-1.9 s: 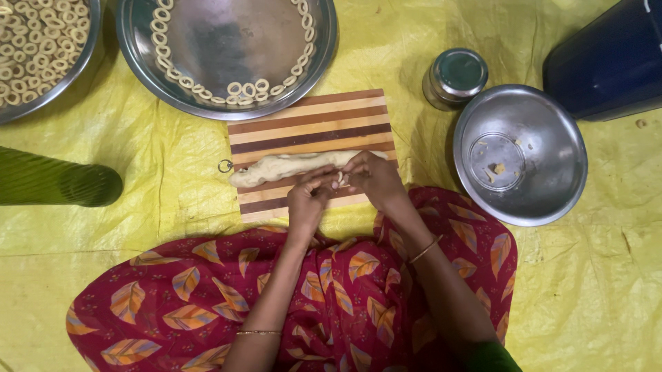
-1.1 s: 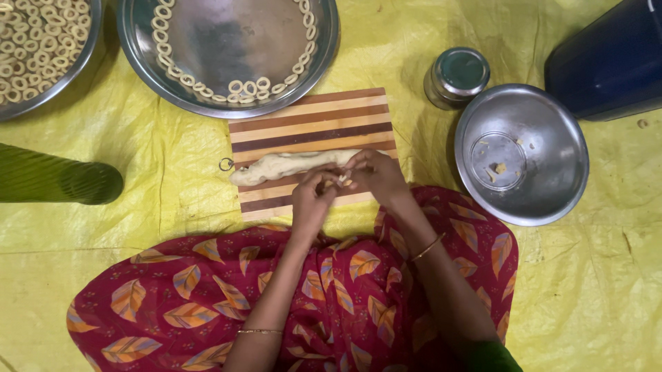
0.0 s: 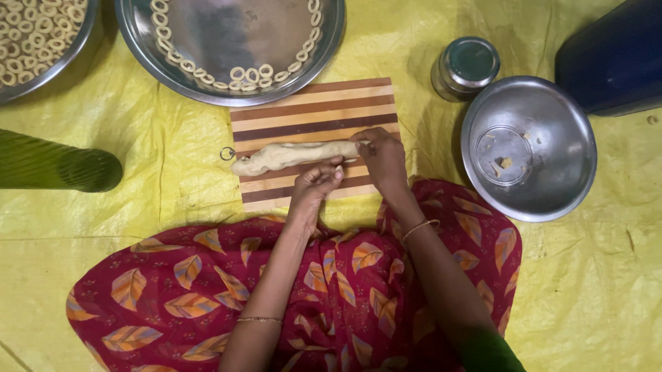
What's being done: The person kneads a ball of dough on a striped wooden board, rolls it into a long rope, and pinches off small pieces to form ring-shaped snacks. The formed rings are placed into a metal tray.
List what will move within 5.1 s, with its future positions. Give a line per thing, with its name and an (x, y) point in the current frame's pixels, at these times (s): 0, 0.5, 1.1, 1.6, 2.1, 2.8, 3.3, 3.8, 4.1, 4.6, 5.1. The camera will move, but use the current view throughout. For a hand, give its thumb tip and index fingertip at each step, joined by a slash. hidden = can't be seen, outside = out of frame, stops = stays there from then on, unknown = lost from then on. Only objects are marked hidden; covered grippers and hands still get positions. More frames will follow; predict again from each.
small dough ring: (338, 169) (338, 165) (335, 162) (334, 165) (270, 61) (273, 58) stops
left hand: (341, 175)/(340, 172) (334, 167)/(341, 163) (329, 168)/(326, 157) (329, 167)/(328, 157) (258, 66)/(260, 57) (254, 70)/(262, 62) (267, 139)/(271, 132) (271, 138)/(277, 138) (271, 131)/(279, 129) (276, 131)/(285, 128) (275, 137)/(284, 135)
right hand: (359, 146)/(355, 138) (358, 145)/(355, 138) (344, 159)/(340, 152) (342, 160)/(337, 152) (344, 146)/(338, 139) (330, 162)/(326, 154) (379, 124)/(375, 116) (352, 138)/(344, 128) (354, 132)/(348, 125) (396, 112)/(396, 106) (387, 119)/(392, 111)

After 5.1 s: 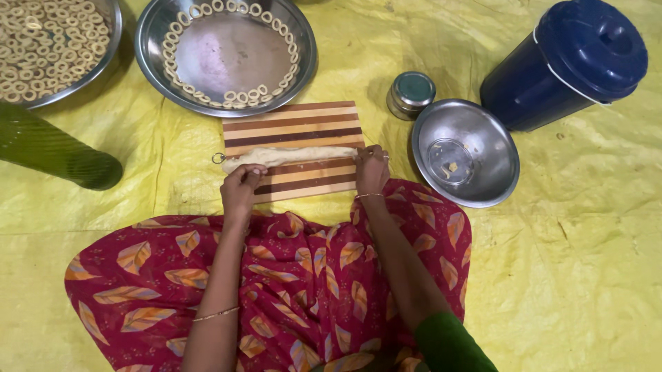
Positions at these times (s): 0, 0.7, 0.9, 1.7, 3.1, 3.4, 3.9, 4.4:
left hand: (256, 170)/(265, 168) (256, 168)/(265, 166) (256, 169)/(265, 167) (256, 170)/(264, 168) (256, 143)/(273, 142) (283, 113)/(296, 101) (300, 89)/(307, 70) (291, 36)/outside
right hand: (357, 155)/(360, 149) (355, 157)/(360, 153) (361, 153)/(365, 152) (367, 157)/(366, 148) (310, 165)/(309, 158) (292, 162)/(289, 152) (319, 111)/(315, 102) outside

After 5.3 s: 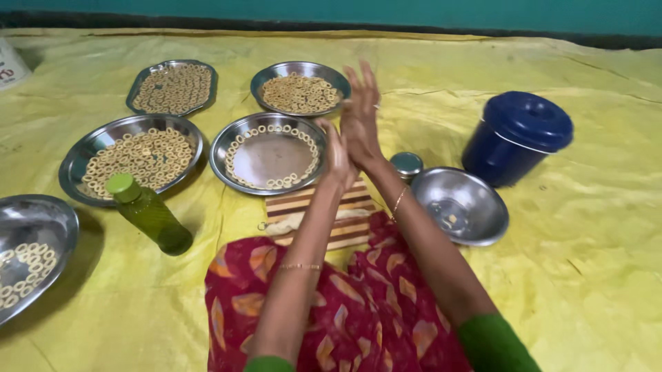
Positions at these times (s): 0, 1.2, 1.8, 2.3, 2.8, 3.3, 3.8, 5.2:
left hand: (314, 123)/(334, 125) (277, 197)/(307, 167) (272, 193)/(304, 164) (294, 223)/(325, 202) (292, 242)/(317, 227) (294, 249)/(318, 239) (311, 249)/(322, 236) (304, 242)/(338, 233)
right hand: (340, 102)/(346, 69) (378, 224)/(375, 239) (466, 266)/(470, 271) (315, 215)/(322, 195) (301, 234)/(309, 208) (304, 250)/(308, 222) (303, 258)/(305, 218) (286, 270)/(279, 235)

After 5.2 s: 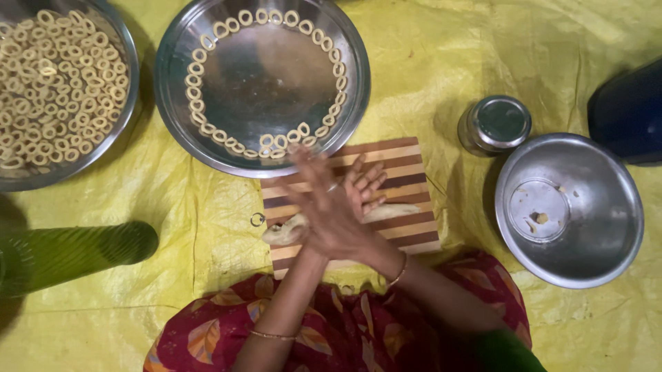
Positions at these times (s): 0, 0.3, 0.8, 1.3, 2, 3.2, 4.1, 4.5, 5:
small piece of dough: hidden (343, 209) (322, 212) (332, 211) (347, 209) (332, 149) (345, 147) (343, 158) (344, 156)
left hand: (319, 166)/(365, 151) (307, 165)/(368, 147) (293, 173)/(332, 158) (299, 177)/(333, 154) (304, 169)/(362, 147) (296, 146)/(329, 137) (337, 169)/(339, 166) (335, 166)/(336, 156) (339, 168)/(341, 157)
right hand: (294, 211)/(283, 172) (360, 135)/(353, 99) (309, 168)/(327, 125) (303, 162)/(322, 120) (332, 146)/(345, 106) (357, 144)/(351, 137) (366, 144)/(362, 137) (355, 160)/(351, 144) (355, 159)/(355, 144)

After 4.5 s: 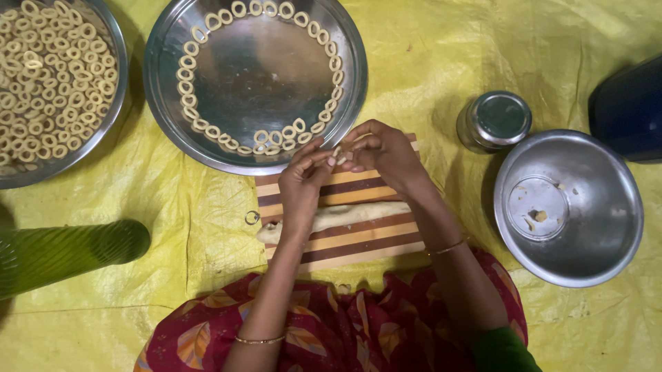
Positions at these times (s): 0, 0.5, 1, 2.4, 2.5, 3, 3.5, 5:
small piece of dough: (340, 154) (341, 152) (340, 153) (304, 139) (304, 139) (315, 145) (325, 147) (322, 154)
left hand: (331, 162)/(333, 151) (336, 164)/(338, 153) (338, 162)/(336, 157) (292, 147)/(293, 143) (292, 146)/(293, 143) (303, 148)/(307, 143) (313, 149)/(316, 144) (319, 158)/(298, 128)
right hand: (352, 156)/(348, 140) (352, 155)/(352, 139) (353, 153)/(352, 140) (318, 213)/(310, 207) (322, 212)/(313, 209) (335, 155)/(324, 150) (328, 148)/(327, 137) (331, 141)/(322, 135)

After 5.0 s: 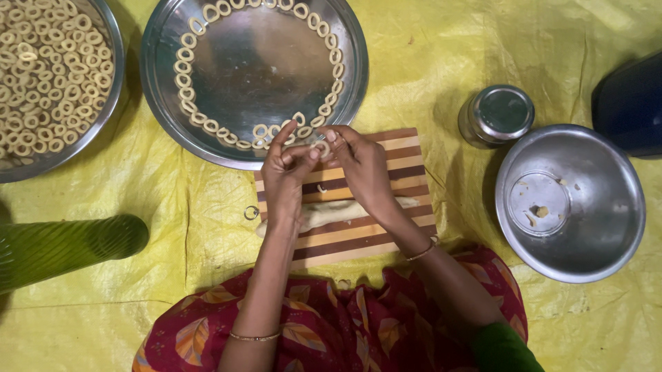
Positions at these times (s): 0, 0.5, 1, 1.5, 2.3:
left hand: (318, 153)/(296, 123) (318, 153)/(296, 121) (321, 156)/(298, 121) (307, 146)/(300, 126) (302, 141)/(297, 122)
right hand: (331, 135)/(321, 130) (330, 134)/(322, 129) (329, 136)/(319, 134) (328, 147)/(318, 135) (326, 150)/(322, 142)

